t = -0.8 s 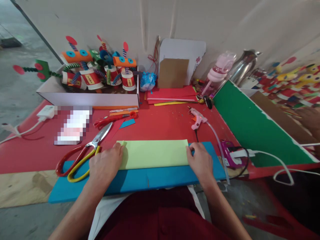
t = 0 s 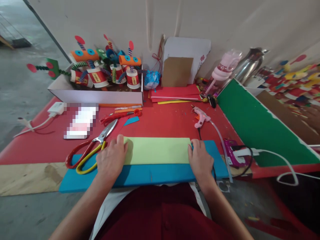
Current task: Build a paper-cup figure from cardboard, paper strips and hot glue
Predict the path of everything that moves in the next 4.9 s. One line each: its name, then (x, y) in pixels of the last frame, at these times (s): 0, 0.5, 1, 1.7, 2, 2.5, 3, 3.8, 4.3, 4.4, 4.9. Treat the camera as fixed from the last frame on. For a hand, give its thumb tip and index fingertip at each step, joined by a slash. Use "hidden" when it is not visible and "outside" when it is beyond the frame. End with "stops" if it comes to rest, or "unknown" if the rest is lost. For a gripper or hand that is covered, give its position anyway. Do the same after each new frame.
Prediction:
folded light green paper: (155, 151) (159, 150) (160, 150) (153, 150) (155, 149) (157, 150) (156, 151) (155, 127) stops
left hand: (126, 143)/(121, 138) (131, 145)/(147, 139) (131, 147)/(143, 143) (164, 151)/(170, 137) (185, 168)/(177, 142) (135, 166)/(130, 144) (128, 193)/(132, 186) (143, 134)/(148, 128) (163, 132)/(160, 119) (162, 133)/(157, 120) (145, 138)/(138, 123)
right hand: (190, 145)/(191, 143) (189, 145)/(184, 143) (136, 152)/(143, 135) (170, 152)/(172, 136) (172, 151)/(172, 136) (170, 151)/(172, 135) (156, 155)/(152, 142) (155, 133)/(152, 125) (154, 131)/(153, 119) (154, 129)/(154, 118) (165, 128)/(170, 116)

